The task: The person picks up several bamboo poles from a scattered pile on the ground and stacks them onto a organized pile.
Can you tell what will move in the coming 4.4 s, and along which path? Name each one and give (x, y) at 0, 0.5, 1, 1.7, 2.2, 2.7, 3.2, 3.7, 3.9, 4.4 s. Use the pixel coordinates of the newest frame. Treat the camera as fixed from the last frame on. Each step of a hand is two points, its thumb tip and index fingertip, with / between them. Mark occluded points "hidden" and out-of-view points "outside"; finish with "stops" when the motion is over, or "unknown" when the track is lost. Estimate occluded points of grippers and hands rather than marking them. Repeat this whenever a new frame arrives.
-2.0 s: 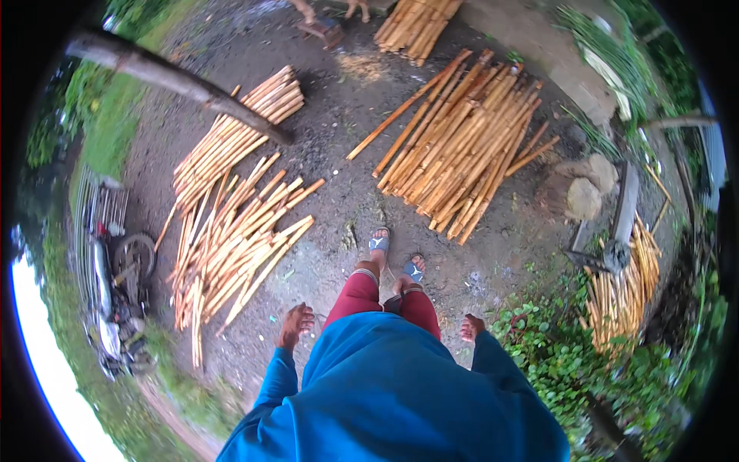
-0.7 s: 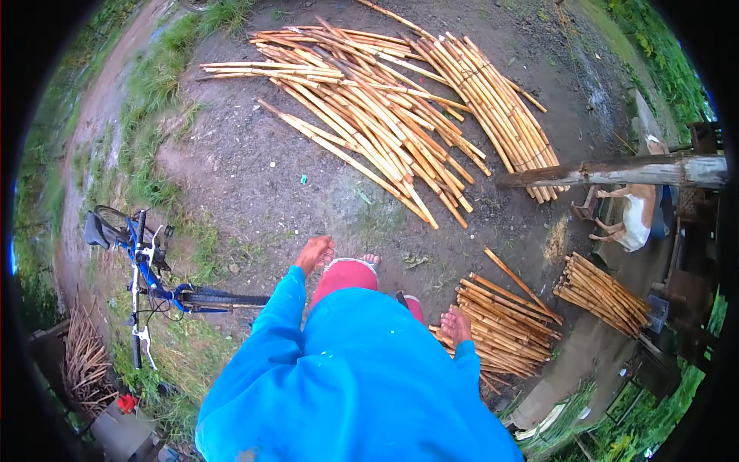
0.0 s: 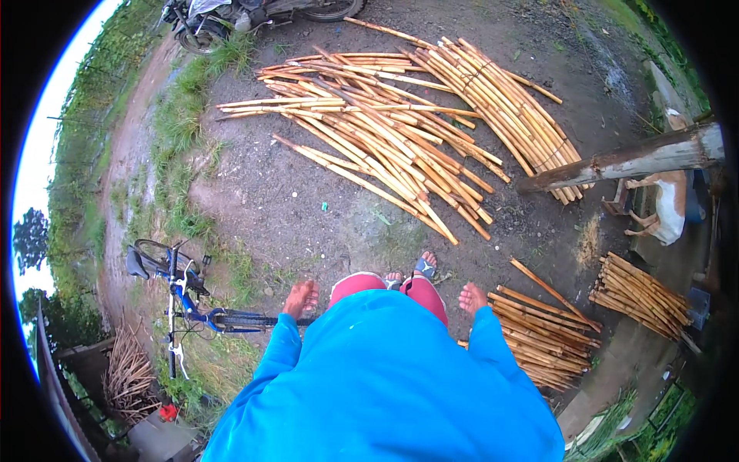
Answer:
bamboo pole: (283, 110) (283, 110) (283, 110) (283, 110) (283, 110) (291, 110) (269, 131) (270, 128) (274, 133) (278, 132)
left hand: (310, 279)/(316, 289) (297, 280)/(307, 288) (292, 205)/(301, 213) (314, 152)/(320, 157) (310, 116)/(322, 123) (316, 109)/(326, 116) (286, 141)/(293, 144) (303, 156)/(311, 159) (309, 159)/(316, 162) (311, 155)/(322, 158)
right hand: (469, 281)/(463, 287) (465, 238)/(464, 246) (398, 216)/(402, 221) (336, 111)/(335, 102) (344, 107)/(344, 97) (344, 108)/(344, 98) (337, 108)/(346, 98) (341, 108)/(353, 99) (339, 109)/(351, 100) (320, 120)/(337, 122)

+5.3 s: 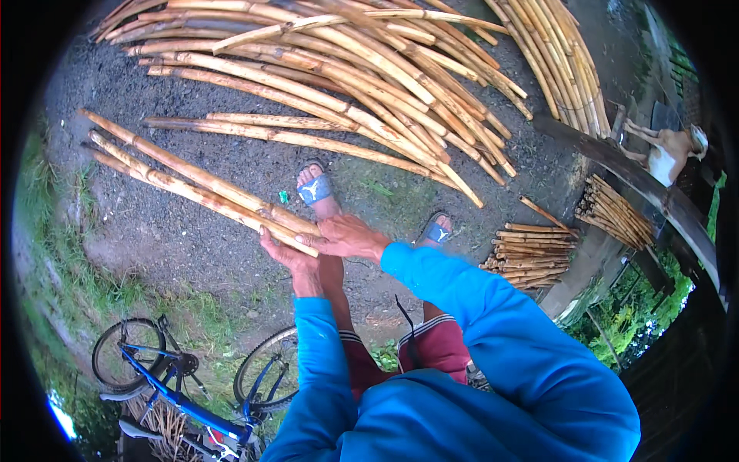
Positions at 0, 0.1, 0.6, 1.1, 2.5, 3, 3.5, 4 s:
bamboo pole: (191, 194) (205, 212) (347, 346) (335, 290) (356, 240) (365, 238) (358, 236) (359, 242)
pair of bamboo poles: (202, 181) (216, 196) (353, 329) (342, 274) (353, 229) (360, 229) (350, 224) (351, 231)
pair of bamboo poles: (306, 98) (306, 98) (306, 98) (306, 98) (321, 126) (355, 143) (337, 131) (317, 126)
left hand: (262, 231)/(279, 208) (279, 252)/(290, 227) (414, 323)/(419, 294) (389, 287)/(419, 274) (409, 251)/(418, 256) (408, 247)/(417, 255) (406, 246)/(420, 252) (399, 249)/(415, 252)
right hand: (302, 243)/(327, 241) (322, 265)/(350, 261) (448, 328)/(462, 328) (451, 279)/(444, 291) (412, 196)/(416, 188) (448, 210)/(453, 201) (430, 194)/(433, 182) (406, 185)/(413, 170)

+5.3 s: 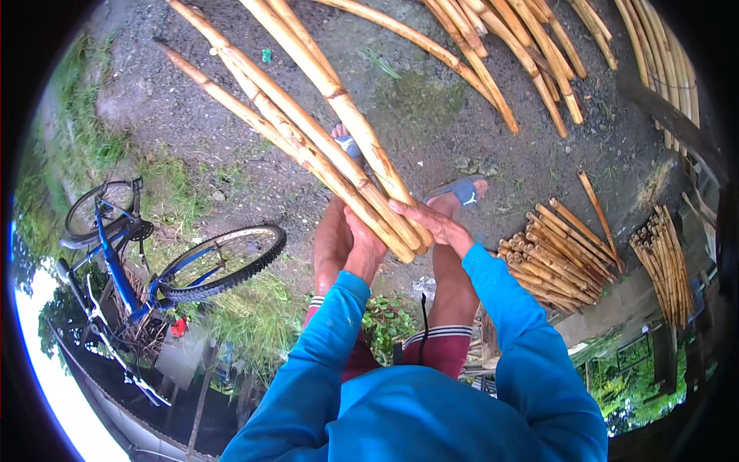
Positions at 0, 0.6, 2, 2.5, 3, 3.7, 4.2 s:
bamboo pole: (289, 148) (255, 133) (256, 137) (231, 155) (263, 137) (288, 177) (309, 195)
pair of bamboo poles: (303, 129) (265, 99) (258, 93) (241, 120) (257, 122) (280, 171) (301, 189)
pair of bamboo poles: (329, 87) (308, 54) (283, 42) (270, 74) (270, 100) (301, 158) (309, 162)
left hand: (348, 196)/(373, 182) (331, 204)/(369, 197) (309, 202)/(351, 197) (261, 172)/(296, 172) (312, 202)/(360, 213) (310, 198)/(357, 203) (315, 194)/(354, 200)
right hand: (398, 208)/(386, 204) (383, 253)/(400, 211) (345, 293)/(376, 247) (325, 304)/(373, 271) (332, 327)/(384, 304) (344, 348)/(395, 295) (330, 294)/(379, 267)

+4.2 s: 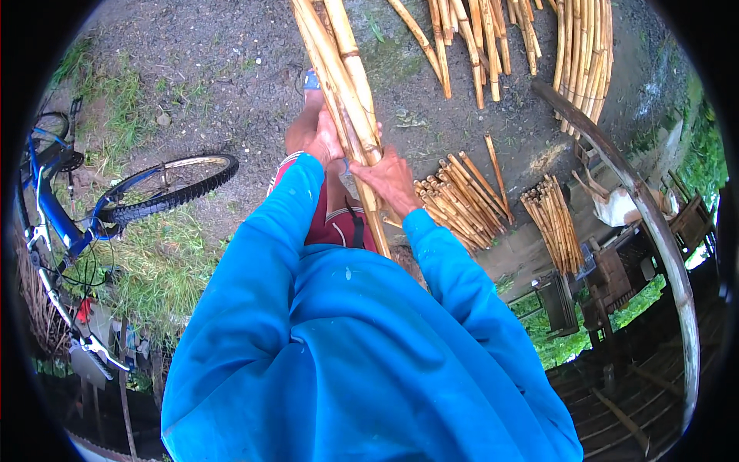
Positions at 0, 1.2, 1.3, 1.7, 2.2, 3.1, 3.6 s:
bamboo pole: (341, 92) (316, 77) (299, 75) (337, 137) (429, 153) (414, 225) (420, 264)
pair of bamboo poles: (335, 87) (328, 77) (311, 73) (349, 131) (435, 154) (414, 227) (420, 265)
pair of bamboo poles: (352, 69) (346, 72) (328, 69) (364, 129) (441, 157) (418, 229) (420, 267)
left hand: (337, 95)/(372, 104) (303, 120)/(349, 137) (277, 126)/(317, 126) (316, 168)/(352, 173) (357, 179)/(383, 193) (355, 224)/(354, 243) (384, 255)/(374, 264)
right hand: (353, 166)/(384, 153) (334, 238)/(361, 220) (331, 245)/(356, 225) (354, 284)/(379, 259) (355, 302)/(377, 281) (299, 300)/(308, 291) (328, 306)/(325, 298)

